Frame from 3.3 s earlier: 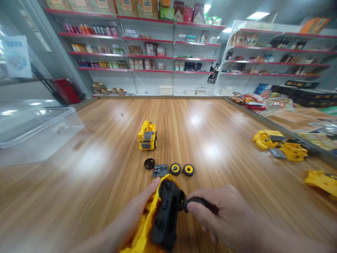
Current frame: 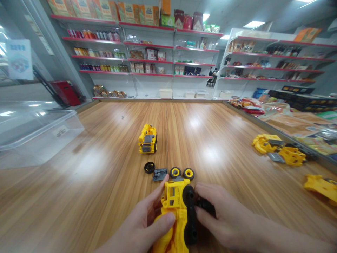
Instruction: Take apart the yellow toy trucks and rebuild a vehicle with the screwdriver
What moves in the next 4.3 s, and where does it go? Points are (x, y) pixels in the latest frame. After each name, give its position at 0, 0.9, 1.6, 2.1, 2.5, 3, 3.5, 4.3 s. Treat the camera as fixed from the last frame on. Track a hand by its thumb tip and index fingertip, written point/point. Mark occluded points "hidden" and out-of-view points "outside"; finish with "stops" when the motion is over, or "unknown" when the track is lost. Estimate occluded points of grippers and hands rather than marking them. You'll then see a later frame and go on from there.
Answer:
black toy screwdriver: (205, 205) (204, 204) (205, 203) (207, 187) (205, 178) (202, 170) (203, 173) (198, 216)
black truck chassis: (190, 214) (189, 214) (181, 207) (170, 195) (170, 195) (170, 195) (168, 195) (172, 207)
yellow truck cab: (174, 194) (174, 194) (167, 186) (158, 178) (158, 178) (158, 177) (157, 177) (162, 182)
yellow cement mixer body: (170, 233) (168, 233) (159, 227) (149, 217) (149, 217) (150, 217) (148, 218) (148, 230)
left hand: (175, 213)/(176, 178) (174, 213)/(177, 180) (170, 201)/(172, 186) (159, 191)/(163, 187) (160, 188)/(165, 188) (161, 190)/(165, 191) (159, 188)/(167, 189) (162, 195)/(170, 198)
right hand: (196, 209)/(194, 214) (195, 204)/(196, 215) (196, 203)/(201, 209) (199, 184)/(201, 192) (199, 175)/(198, 180) (202, 173)/(193, 166) (201, 178)/(198, 170) (191, 239)/(187, 212)

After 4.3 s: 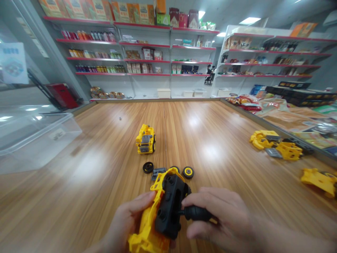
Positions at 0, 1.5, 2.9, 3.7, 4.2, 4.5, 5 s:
black toy screwdriver: (196, 213) (186, 196) hidden (204, 209) (204, 208) (204, 202) (203, 201)
black truck chassis: (171, 205) (176, 193) (183, 206) (183, 207) (180, 200) (172, 193) (184, 197)
yellow truck cab: (160, 181) (162, 177) (170, 186) (171, 187) (165, 180) (157, 176) (169, 183)
yellow cement mixer body: (147, 228) (157, 216) (163, 227) (163, 227) (158, 222) (152, 216) (158, 226)
left hand: (161, 194)/(169, 197) (162, 190)/(159, 171) (165, 200)/(162, 173) (166, 200)/(162, 174) (164, 195)/(160, 175) (159, 189)/(163, 177) (165, 196)/(162, 175)
right hand: (189, 236)/(185, 210) (191, 198)/(189, 206) unknown

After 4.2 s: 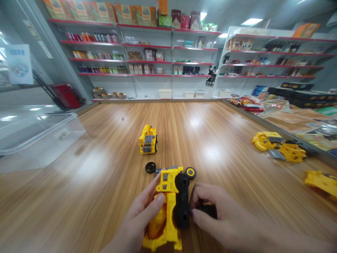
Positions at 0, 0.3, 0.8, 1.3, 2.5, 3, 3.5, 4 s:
black toy screwdriver: (206, 209) (206, 203) (206, 201) (205, 202) (224, 155) (204, 200) (203, 202) (204, 186)
black truck chassis: (182, 200) (175, 193) (187, 197) (189, 195) (209, 161) stops
yellow truck cab: (168, 181) (160, 176) (172, 183) (172, 188) (170, 215) (178, 219) stops
yellow cement mixer body: (161, 222) (155, 216) (161, 226) (164, 231) (140, 234) (143, 218) stops
black wheel with yellow hub: (151, 167) (151, 167) (151, 167) (151, 167) (151, 167) (151, 167) (149, 170) (187, 183)
left hand: (167, 195)/(162, 175) (162, 189)/(165, 177) (168, 196)/(164, 175) (172, 196)/(166, 180) (160, 198)/(161, 190) (149, 173)/(152, 174) (151, 175)/(151, 171) (190, 186)/(186, 188)
right hand: (194, 212)/(195, 218) (196, 201)/(199, 207) (188, 208)/(183, 190) (191, 212)/(186, 201) (210, 161)/(215, 156) (199, 208)/(197, 207) (197, 209)/(195, 208) (192, 188)/(192, 189)

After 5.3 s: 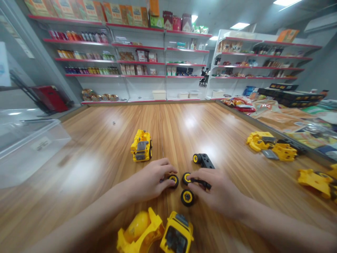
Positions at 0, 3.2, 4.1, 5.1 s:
black toy screwdriver: (201, 183) (221, 172) (202, 173) (197, 180)
black truck chassis: (206, 162) (206, 165) (177, 166) (163, 157)
left hand: (175, 182)/(179, 177) (174, 185)/(178, 181) (176, 171)/(176, 155) (169, 168)/(170, 158)
right hand: (192, 184)/(188, 180) (208, 169)/(217, 173) (190, 174)/(186, 158) (187, 178)/(189, 184)

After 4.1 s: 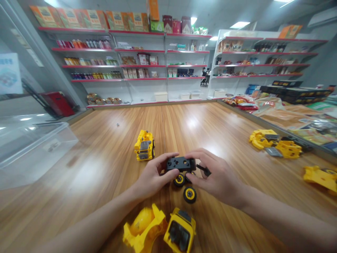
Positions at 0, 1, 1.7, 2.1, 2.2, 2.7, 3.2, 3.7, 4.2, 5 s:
black toy screwdriver: (203, 169) (199, 177) (195, 167) (196, 169) (194, 169) (193, 175) (192, 176) (186, 175) stops
black truck chassis: (180, 164) (165, 156) (164, 158) (166, 160) (165, 161) (169, 163) stops
left hand: (178, 169)/(178, 154) (171, 166)/(172, 156) (172, 170)/(171, 156) (174, 172)/(173, 157) (175, 173)/(174, 159) (178, 177)/(177, 162) (179, 180)/(178, 163) (180, 181)/(178, 164) stops
right hand: (192, 171)/(187, 156) (189, 175)/(191, 182) (194, 169)/(192, 165) (194, 171)/(191, 168) (195, 171)/(191, 169) (191, 176)/(188, 177) (189, 177)/(189, 181) stops

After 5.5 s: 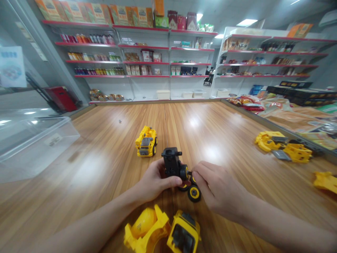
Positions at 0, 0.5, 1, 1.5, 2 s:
black toy screwdriver: (191, 174) (201, 176) (192, 170) (190, 170) (200, 176)
left hand: (182, 181)/(181, 166) (183, 179)/(182, 168) (181, 173)/(179, 167) (181, 173)/(180, 169) (180, 176)/(181, 170)
right hand: (195, 177)/(194, 182) (196, 174)/(193, 177) (194, 174)/(192, 176) (196, 177)/(195, 179) (187, 182)/(186, 169)

